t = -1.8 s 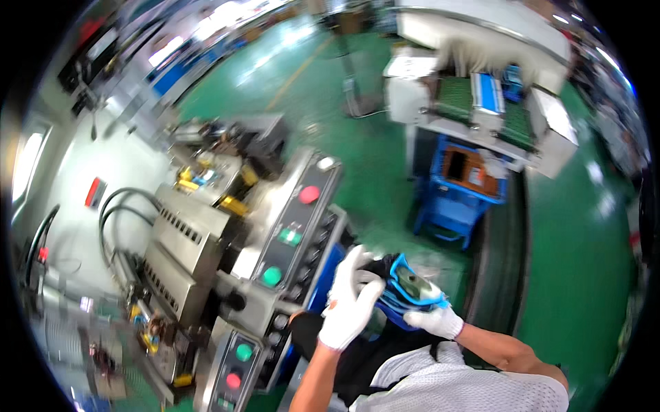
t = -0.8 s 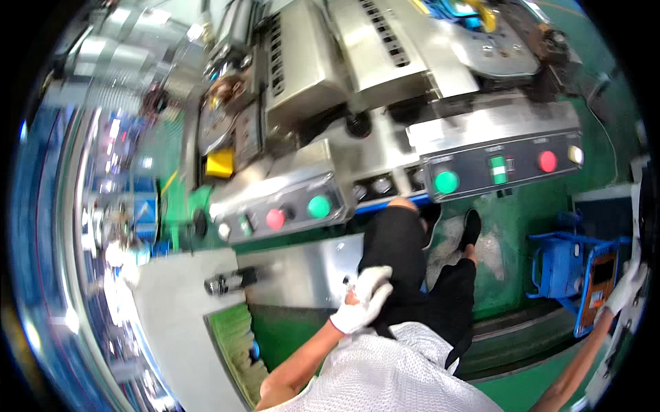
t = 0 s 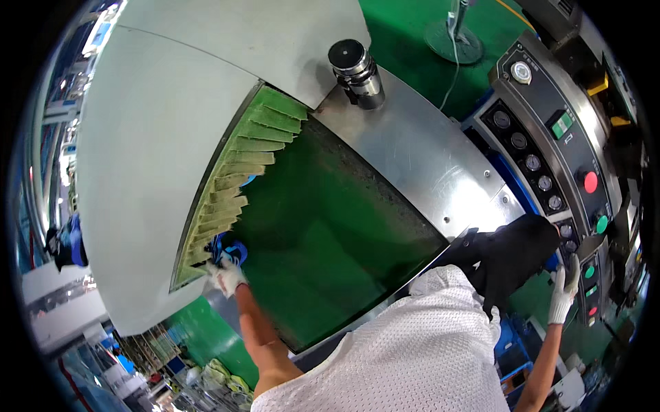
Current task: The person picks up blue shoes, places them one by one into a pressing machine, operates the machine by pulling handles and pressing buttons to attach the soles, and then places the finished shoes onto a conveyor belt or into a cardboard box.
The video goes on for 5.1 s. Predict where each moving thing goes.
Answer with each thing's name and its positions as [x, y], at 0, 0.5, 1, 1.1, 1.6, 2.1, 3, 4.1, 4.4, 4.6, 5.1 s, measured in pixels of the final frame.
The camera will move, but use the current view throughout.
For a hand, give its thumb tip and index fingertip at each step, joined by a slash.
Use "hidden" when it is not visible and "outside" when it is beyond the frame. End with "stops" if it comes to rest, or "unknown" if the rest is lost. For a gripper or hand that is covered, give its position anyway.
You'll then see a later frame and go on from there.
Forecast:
blue and black sneaker: hidden hidden hidden hidden hidden [637, 212] [547, 263] [535, 249] [535, 258] [535, 266] [547, 380]
blue and black sneaker: [229, 252] [237, 262] [402, 212] [497, 234] [563, 327] [532, 324] hidden [644, 215] hidden hidden hidden
left hand: [223, 256]/[209, 263] [219, 268]/[216, 273] [368, 214]/[363, 202] [454, 230]/[459, 214] [611, 306]/[629, 300] unknown
right hand: [564, 268]/[574, 256] [561, 310]/[573, 302] [527, 278]/[546, 248] [507, 283]/[533, 250] [546, 331]/[546, 324] [513, 338]/[504, 333] unknown

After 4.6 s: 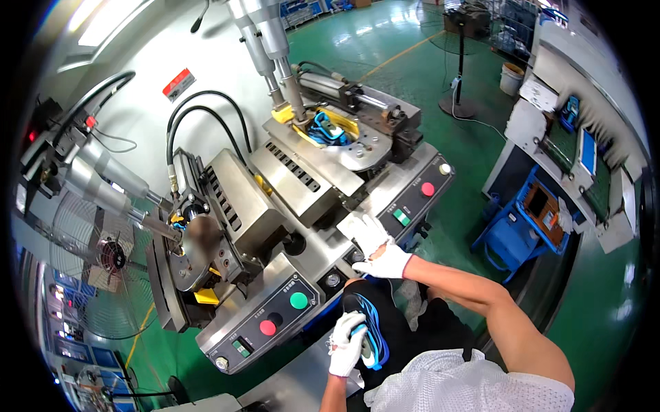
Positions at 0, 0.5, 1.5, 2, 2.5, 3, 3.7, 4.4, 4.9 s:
blue and black sneaker: [366, 330] [505, 257] hidden hidden hidden hidden hidden hidden hidden
blue and black sneaker: [178, 224] [178, 224] [178, 224] [178, 224] [178, 224] [178, 224] [178, 224] [206, 254] [180, 335]
blue and black sneaker: outside outside outside outside outside outside [288, 393] [375, 311] [345, 306]
left hand: [362, 331]/[359, 320] [517, 292]/[531, 273] [344, 366]/[342, 362] outside outside outside [329, 386]/[324, 376] [207, 241]/[190, 242] [196, 357]/[171, 348]
right hand: [353, 271]/[349, 231] [479, 308]/[509, 273] [570, 206]/[576, 202] [445, 265]/[440, 249] [443, 244]/[438, 227] [372, 332]/[355, 319] [334, 389]/[319, 377] [402, 330]/[393, 295] [376, 324]/[371, 311]

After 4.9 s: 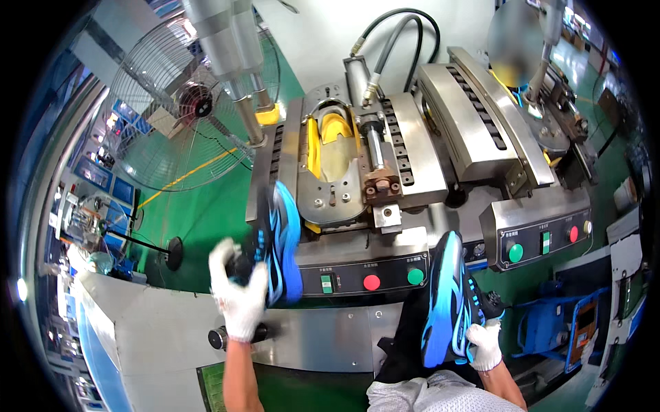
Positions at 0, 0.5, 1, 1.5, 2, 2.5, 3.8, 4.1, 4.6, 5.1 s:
blue and black sneaker: [273, 245] [296, 350] [298, 348] [310, 351] [390, 348] [581, 341] hidden hidden hidden hidden
blue and black sneaker: [454, 304] [304, 157] [340, 142] [334, 144] stops
blue and black sneaker: outside outside outside outside outside outside outside outside outside [317, 392]
left hand: [256, 267]/[230, 241] [305, 365]/[285, 358] [307, 361]/[292, 353] [312, 362]/[296, 348] [385, 345]/[383, 339] [547, 385]/[575, 372] [305, 404]/[302, 404] outside outside [317, 395]/[310, 391]
right hand: [461, 336]/[466, 321] [310, 141]/[317, 142] [335, 137]/[343, 129] [382, 307]/[381, 270] [422, 385]/[430, 336] [565, 360]/[574, 354] [489, 311]/[490, 289] [458, 306]/[453, 284] [478, 287]/[470, 268] [368, 391]/[356, 362]

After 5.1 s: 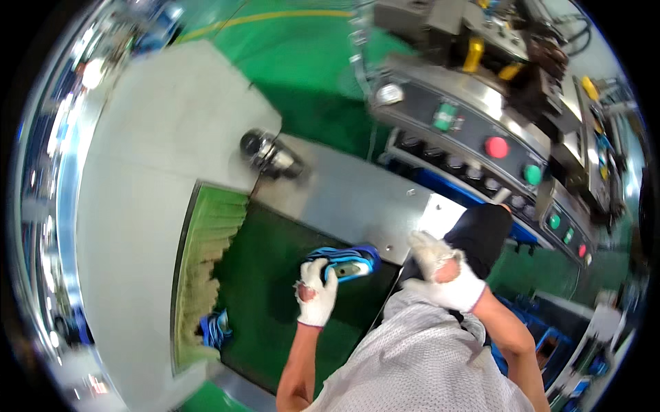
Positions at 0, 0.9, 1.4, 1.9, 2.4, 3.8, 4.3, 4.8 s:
blue and black sneaker: [624, 142] [624, 142] [605, 152] [583, 243] [515, 230] [575, 365] [554, 407] hidden
blue and black sneaker: [342, 264] [557, 299] [545, 294] [610, 232] [592, 141] [616, 139] stops
left hand: [331, 270]/[324, 262] [608, 149]/[604, 122] [608, 129]/[609, 124] [545, 241]/[561, 246] [490, 259]/[499, 258] [554, 375]/[569, 380] [509, 319]/[523, 311] [464, 247]/[466, 236]
right hand: [409, 283]/[413, 242] [524, 314]/[518, 311] [516, 314]/[509, 312] [602, 245]/[598, 248] [589, 136]/[594, 141] [539, 353]/[547, 366] [553, 404]/[540, 409] unknown

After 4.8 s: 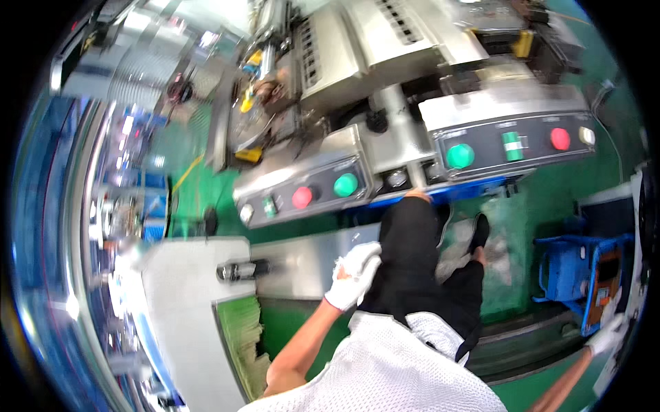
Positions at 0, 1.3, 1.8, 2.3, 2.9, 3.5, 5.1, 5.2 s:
blue and black sneaker: [277, 94] [277, 94] [277, 94] [277, 94] [277, 94] [278, 101] [285, 270] [284, 270]
blue and black sneaker: hidden [299, 390] [301, 359] [315, 356] [287, 278] [412, 217] [306, 84] [301, 84]
left hand: [375, 264]/[374, 253] [300, 386]/[290, 393] [322, 352]/[310, 349] [303, 350]/[308, 362] [274, 287]/[290, 227] [288, 88]/[261, 86] [303, 288]/[288, 277] [302, 288]/[288, 277]

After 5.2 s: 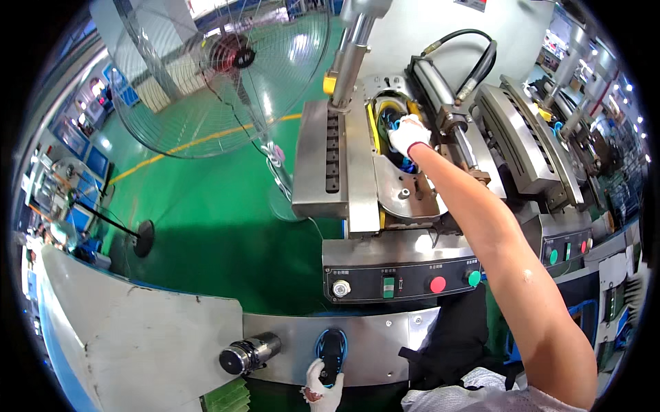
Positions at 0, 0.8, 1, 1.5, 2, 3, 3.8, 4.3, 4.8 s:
blue and black sneaker: [330, 356] [365, 373] [431, 367] [572, 343] [620, 320] [633, 278] hidden hidden hidden
blue and black sneaker: [400, 139] [448, 131] [448, 131] [448, 131] hidden hidden hidden hidden hidden
left hand: [341, 375]/[321, 362] [351, 367]/[346, 364] [399, 357]/[396, 354] [565, 342]/[574, 317] [513, 350]/[523, 334] [485, 345]/[482, 331] outside outside outside
right hand: [395, 132]/[401, 128] [436, 320]/[445, 277] [453, 385]/[446, 338] [539, 365]/[546, 341] [610, 321]/[611, 326] [536, 316]/[535, 308] [403, 375]/[392, 359] outside/[353, 396] [361, 409]/[353, 401]

